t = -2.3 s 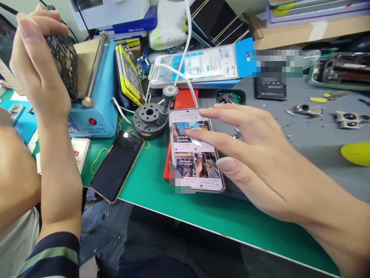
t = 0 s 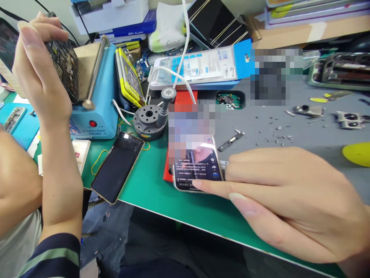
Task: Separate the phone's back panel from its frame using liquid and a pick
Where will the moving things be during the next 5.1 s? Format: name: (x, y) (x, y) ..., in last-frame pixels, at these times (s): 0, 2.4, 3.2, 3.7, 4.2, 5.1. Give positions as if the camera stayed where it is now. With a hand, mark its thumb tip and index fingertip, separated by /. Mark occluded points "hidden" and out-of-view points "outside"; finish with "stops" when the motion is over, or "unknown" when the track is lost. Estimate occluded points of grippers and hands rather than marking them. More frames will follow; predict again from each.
left hand: (25, 46)/(71, 36) (26, 45)/(75, 34) (21, 34)/(71, 38) (24, 41)/(73, 35) (21, 40)/(71, 35) (24, 39)/(68, 39)

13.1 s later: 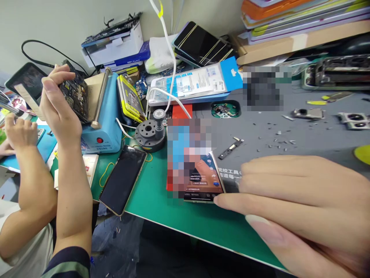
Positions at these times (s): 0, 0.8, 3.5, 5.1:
right hand: (246, 209)/(230, 215) (244, 207)/(225, 210) unknown

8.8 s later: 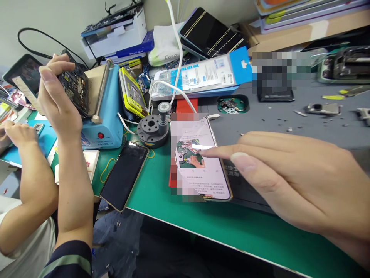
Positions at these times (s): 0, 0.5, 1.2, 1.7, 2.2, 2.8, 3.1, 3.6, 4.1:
right hand: (236, 153)/(208, 156) (232, 158)/(201, 157) (263, 168)/(244, 186) (269, 173)/(242, 187) (274, 176)/(250, 189) (270, 176)/(247, 189) (272, 176)/(243, 188) (273, 178)/(248, 189) (277, 178)/(248, 188)

